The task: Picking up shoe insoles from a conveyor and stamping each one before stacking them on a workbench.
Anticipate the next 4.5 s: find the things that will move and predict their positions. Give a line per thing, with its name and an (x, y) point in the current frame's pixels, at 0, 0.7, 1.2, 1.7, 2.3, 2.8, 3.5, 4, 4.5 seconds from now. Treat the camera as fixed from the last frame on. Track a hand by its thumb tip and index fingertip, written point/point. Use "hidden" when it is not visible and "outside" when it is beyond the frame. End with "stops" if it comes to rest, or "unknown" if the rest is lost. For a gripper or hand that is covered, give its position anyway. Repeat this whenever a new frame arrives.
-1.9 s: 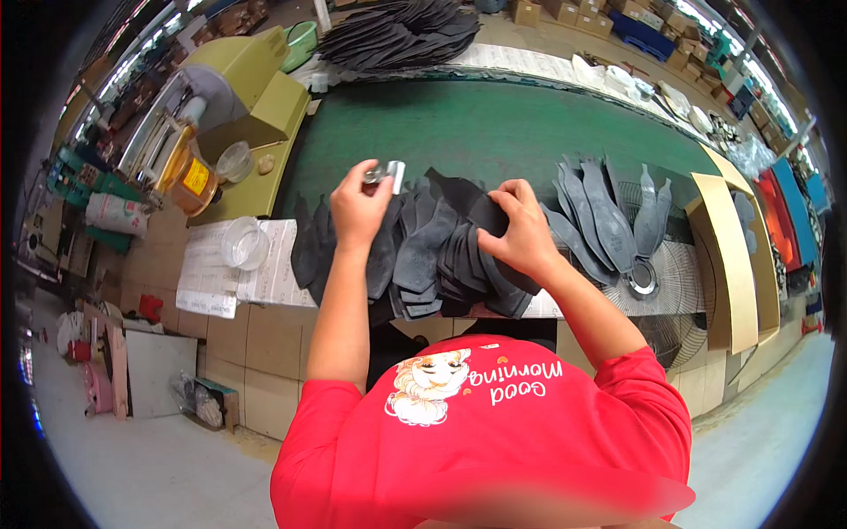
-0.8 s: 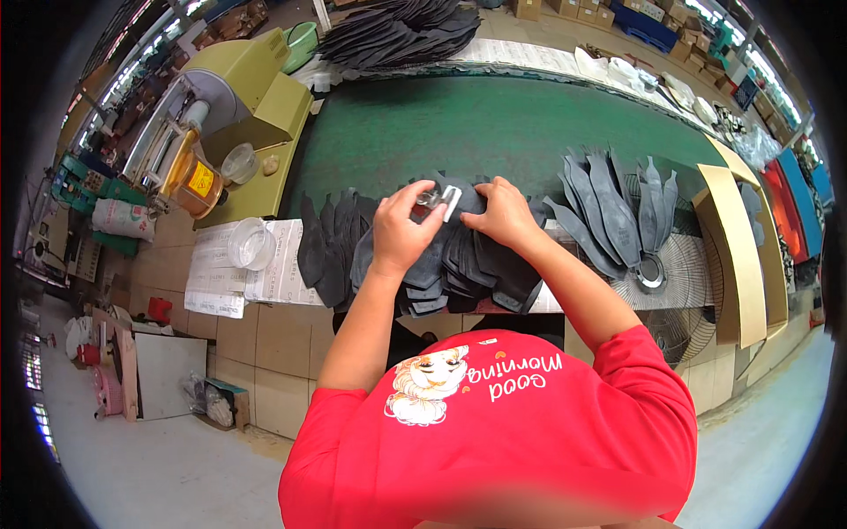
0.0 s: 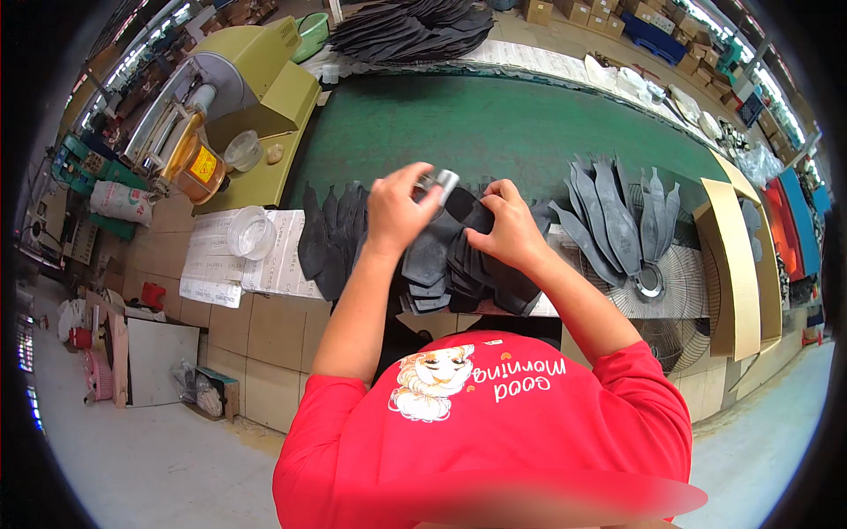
small metal hand stamp: (439, 184) (362, 199) (402, 199) (395, 175) (378, 181) (353, 210) (403, 199) (429, 207) (431, 205)
dark grey insole: (479, 221) (666, 218) (672, 238) stops
dark grey insole: hidden (495, 238) (490, 218) (468, 221) (539, 195) (655, 211) (652, 218) stops
dark grey insole: hidden hidden hidden hidden hidden (487, 245) (487, 243) (463, 229) (461, 232)
left hand: (435, 188)/(427, 171) (361, 201)/(349, 187) (401, 201)/(390, 183) (400, 181)/(386, 163) (375, 185)/(363, 169) (351, 209)/(341, 194) (400, 203)/(388, 184) (427, 211)/(417, 190) (424, 208)/(414, 187)
right hand: (471, 234)/(483, 204) (629, 167)/(653, 163) (478, 221)/(497, 203) (472, 233)/(481, 196) (534, 209)/(550, 180) (637, 184)/(661, 181) (468, 230)/(498, 205) (455, 237)/(466, 202) (464, 242)/(469, 206)

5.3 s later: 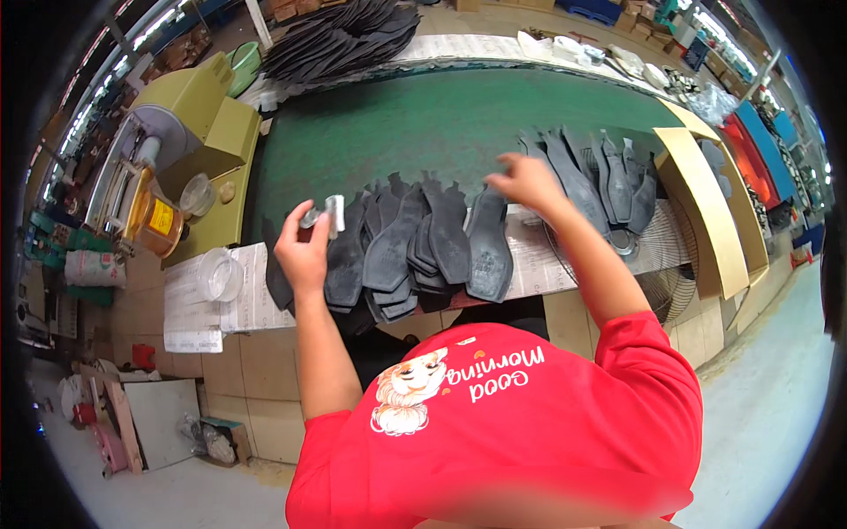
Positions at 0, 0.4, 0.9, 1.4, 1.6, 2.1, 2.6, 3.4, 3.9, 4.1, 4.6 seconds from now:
small metal hand stamp: (327, 216) (360, 213) (335, 197) (339, 198) (309, 221) (341, 210) (316, 227) (245, 270) (211, 262) (218, 266) (217, 256)
dark grey insole: (447, 238) (438, 235) (419, 226) (448, 213) (552, 149) (608, 183) stops
bunch of dark grey insoles: hidden hidden hidden hidden hidden (439, 251) (442, 251) (472, 160) (396, 249) (394, 243) (387, 244)
left hand: (322, 216)/(309, 205) (358, 216)/(344, 199) (342, 200)/(326, 186) (337, 202)/(322, 189) (307, 221)/(293, 209) (338, 213)/(322, 198) (311, 228)/(299, 217) (241, 270)/(231, 264) (211, 259)/(194, 261) (216, 269)/(206, 264) (215, 258)/(201, 259)
right hand: (491, 180)/(506, 161) (422, 228)/(439, 209) (425, 242)/(428, 206) (455, 227)/(460, 191) (544, 161)/(559, 144) (432, 211)/(459, 200) (418, 300)/(417, 222) (508, 180)/(504, 133) (455, 291)/(428, 263) (404, 269)/(410, 222) (378, 255)/(385, 218)

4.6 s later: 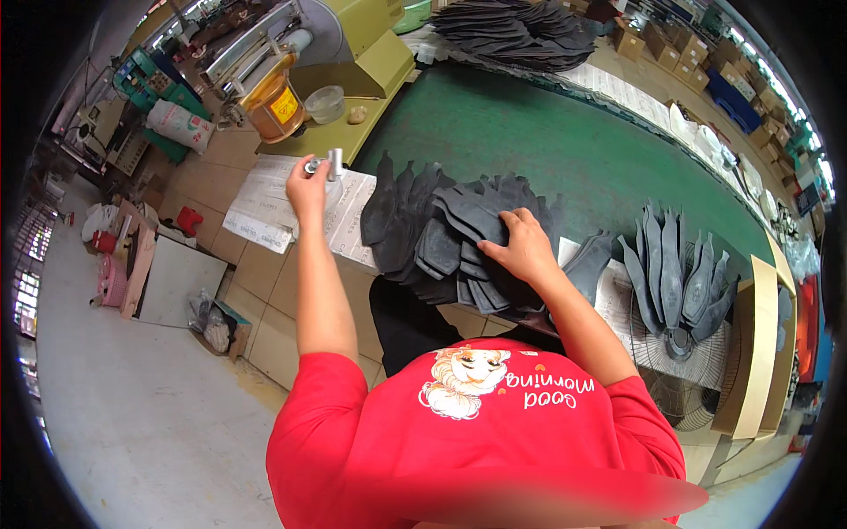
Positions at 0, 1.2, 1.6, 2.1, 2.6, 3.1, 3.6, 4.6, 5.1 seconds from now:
small metal hand stamp: (327, 164) (410, 163) (350, 188) (418, 185) (467, 202) (459, 178) (417, 179) (474, 206) (484, 192)
dark grey insole: (492, 222) (584, 196) (729, 263) (710, 290) hidden hidden hidden hidden hidden
dark grey insole: hidden hidden (499, 239) (494, 223) (507, 225) (510, 226) (635, 204) (700, 278) (700, 278)
dark grey insole: hidden hidden hidden hidden hidden hidden (507, 248) (507, 233) (521, 230)
left hand: (324, 165)/(310, 159) (417, 164)/(406, 150) (344, 187)/(339, 177) (411, 185)/(401, 168) (466, 206)/(455, 185) (459, 184)/(448, 161) (413, 176)/(403, 161) (472, 209)/(463, 186) (480, 198)/(471, 173)
right hand: (485, 243)/(506, 213) (556, 216)/(581, 191) (704, 239)/(727, 251) (488, 226)/(514, 205) (502, 233)/(518, 206) (508, 238)/(523, 208) (625, 209)/(644, 196) (497, 233)/(512, 209) (515, 238)/(529, 209)

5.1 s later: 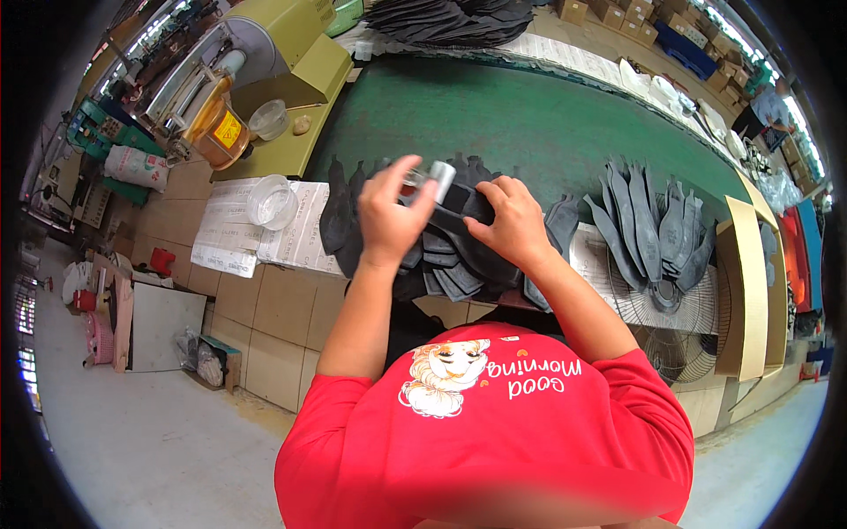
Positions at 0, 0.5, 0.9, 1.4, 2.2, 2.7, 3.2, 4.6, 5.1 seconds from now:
small metal hand stamp: (431, 180) (361, 181) (350, 199) (392, 196) (429, 179) (357, 204) (396, 182) (377, 164) (327, 212)
dark grey insole: (474, 212) (608, 162) (680, 226) (679, 226) (679, 226) hidden hidden hidden hidden
dark grey insole: hidden (463, 232) (463, 232) (455, 220) (479, 209) (686, 196) (678, 231) hidden hidden
dark grey insole: hidden hidden hidden hidden hidden (477, 232) (477, 232) (499, 185) (697, 231)
left hand: (429, 186)/(415, 163) (358, 181)/(345, 168) (348, 197)/(335, 183) (391, 197)/(374, 180) (424, 183)/(410, 162) (354, 200)/(343, 186) (391, 186)/(375, 169) (372, 167)/(358, 151) (319, 211)/(314, 199)
right hand: (473, 219)/(482, 188) (585, 167)/(605, 152) (665, 175)/(686, 184) (450, 239)/(463, 207) (481, 225)/(493, 196) (669, 184)/(688, 188) (471, 209)/(489, 183) (495, 198)/(515, 172) (669, 166)/(688, 167)

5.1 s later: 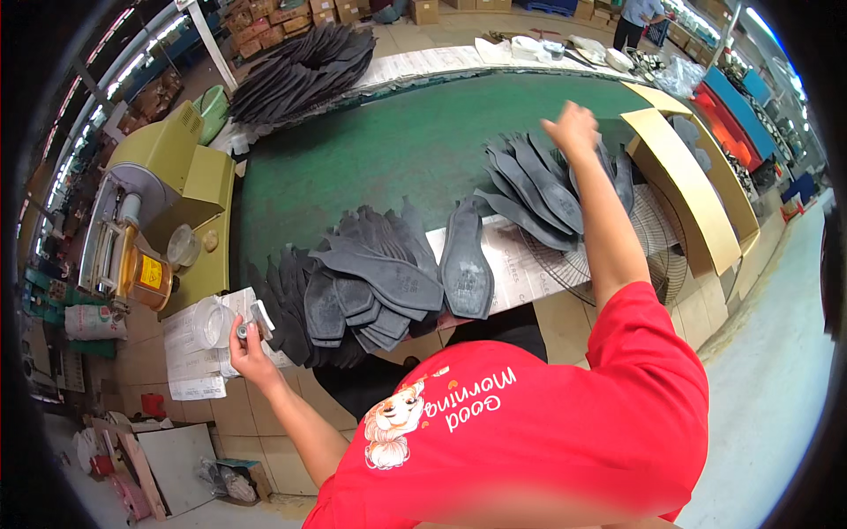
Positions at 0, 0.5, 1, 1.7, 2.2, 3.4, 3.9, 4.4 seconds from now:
small metal hand stamp: (255, 321) (240, 301) (240, 318) (223, 335) (200, 324) (258, 287) (293, 263) (298, 260)
dark grey insole: (386, 276) (386, 276) (386, 276) (386, 276) (386, 276) (350, 265) (359, 268) (366, 270)
left hand: (248, 324)/(240, 315) (229, 306)/(217, 293) (232, 322)/(221, 312) (224, 339)/(207, 332) (204, 326)/(187, 321) (251, 294)/(240, 291) (295, 265)/(274, 260) (301, 264)/(282, 256)
right hand: (538, 121)/(559, 110) (234, 451)/(212, 451) (290, 503)/(269, 501) outside (363, 368)/(349, 346) (357, 277)/(358, 240) (369, 278)/(368, 245) (378, 277)/(379, 244)

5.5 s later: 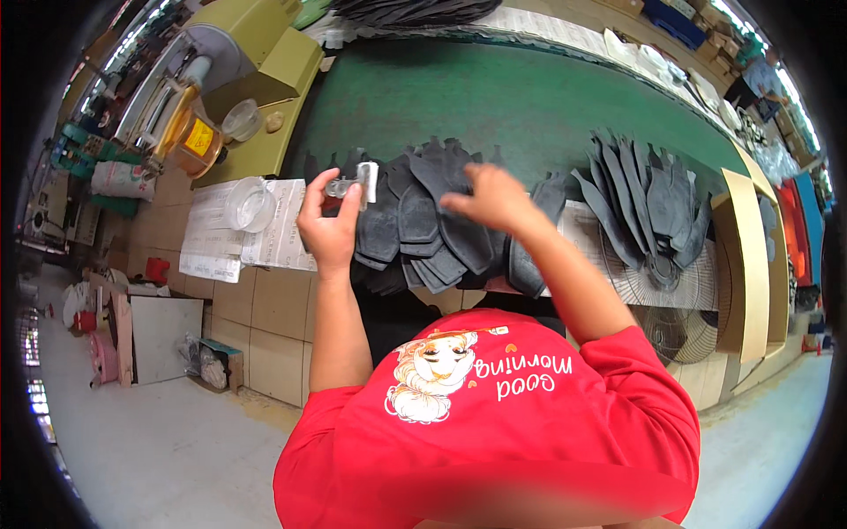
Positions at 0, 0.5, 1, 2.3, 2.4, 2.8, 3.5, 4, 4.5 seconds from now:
small metal hand stamp: (359, 184) (404, 174) (422, 172) (368, 186) (360, 191) (347, 192) (423, 202) (445, 219) (420, 210)
dark grey insole: (458, 216) (462, 212) (481, 232) (681, 210) stops
small stack of dark grey insoles: (417, 218) (417, 218) hidden (422, 209) (419, 208) (436, 204) (451, 205) (463, 201) (463, 210)
left hand: (355, 186)/(337, 171) (404, 182)/(388, 161) (415, 180)/(404, 155) (363, 189)/(347, 171) (360, 191)/(342, 175) (345, 192)/(330, 178) (408, 196)/(413, 183) (428, 212)/(436, 198) (401, 206)/(413, 192)
right hand: (455, 195)/(480, 171) (456, 190)/(453, 174) (484, 212)/(476, 195) (409, 193)/(453, 178) (406, 195)/(451, 174) (423, 186)/(466, 154) (473, 203)/(501, 184) (456, 217)/(487, 185) (460, 222)/(494, 190)

